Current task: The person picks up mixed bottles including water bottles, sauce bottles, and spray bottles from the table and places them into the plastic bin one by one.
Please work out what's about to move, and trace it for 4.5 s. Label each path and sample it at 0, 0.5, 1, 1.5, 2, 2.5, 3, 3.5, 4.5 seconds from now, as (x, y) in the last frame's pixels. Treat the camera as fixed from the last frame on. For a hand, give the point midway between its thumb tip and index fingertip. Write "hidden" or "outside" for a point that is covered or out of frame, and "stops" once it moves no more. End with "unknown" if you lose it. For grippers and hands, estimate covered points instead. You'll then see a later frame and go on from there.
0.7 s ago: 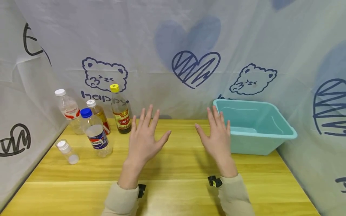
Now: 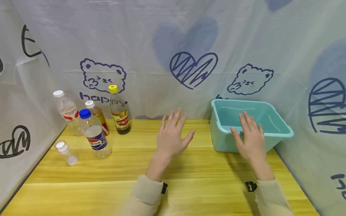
teal plastic bin: (248, 126) (248, 126) (247, 126) (247, 126) (241, 128) (227, 131) (210, 136) (193, 138) (176, 139)
left hand: (188, 121) (209, 122) (220, 120) (222, 121) (216, 123) (200, 126) (181, 132) (163, 136) (144, 133)
right hand: (231, 120) (260, 123) (273, 123) (273, 124) (270, 126) (259, 132) (242, 134) (225, 132) (206, 135)

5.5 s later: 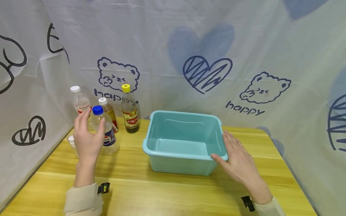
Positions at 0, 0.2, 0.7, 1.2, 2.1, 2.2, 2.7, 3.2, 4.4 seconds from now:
blue-capped Pepsi bottle: (107, 131) (107, 131) (107, 131) (109, 129) (121, 108) (123, 104) (143, 92) (174, 97) (204, 125)
left hand: (100, 113) (103, 114) (104, 115) (107, 113) (118, 91) (120, 88) (140, 76) (174, 80) (205, 109)

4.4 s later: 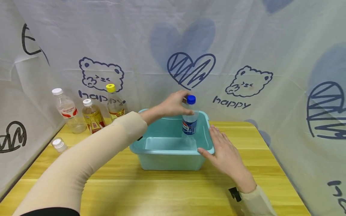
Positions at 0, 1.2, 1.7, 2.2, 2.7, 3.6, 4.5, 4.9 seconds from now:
left hand: (192, 106) (193, 109) (185, 90) (161, 77) (127, 84) (56, 119) (60, 143) (63, 145)

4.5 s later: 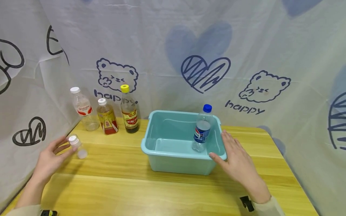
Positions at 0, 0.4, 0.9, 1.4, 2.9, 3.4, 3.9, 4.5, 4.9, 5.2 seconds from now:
small clear white-capped bottle: (78, 147) (78, 147) (78, 147) (80, 146) (117, 113) (138, 106) (160, 113) (174, 123) (180, 130) (183, 132)
left hand: (76, 139) (78, 141) (80, 141) (81, 139) (115, 106) (135, 100) (158, 106) (175, 115) (180, 123) (182, 126)

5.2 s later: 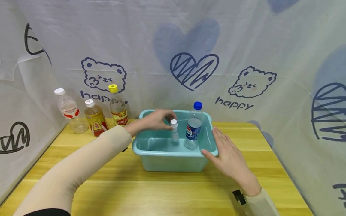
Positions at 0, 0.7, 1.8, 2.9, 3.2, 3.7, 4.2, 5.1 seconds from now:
left hand: (174, 124) (175, 129) (174, 119) (130, 96) (116, 97) (119, 101) (120, 103) (120, 103)

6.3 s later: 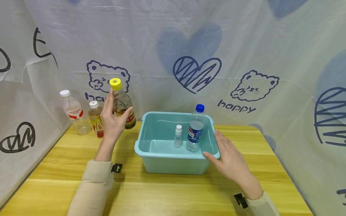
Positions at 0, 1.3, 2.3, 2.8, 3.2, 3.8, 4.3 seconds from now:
yellow-capped sauce bottle: (124, 105) (147, 102) (162, 124) (161, 126) stops
left hand: (124, 99) (146, 95) (164, 118) (163, 120) (164, 119) (160, 117) (155, 111)

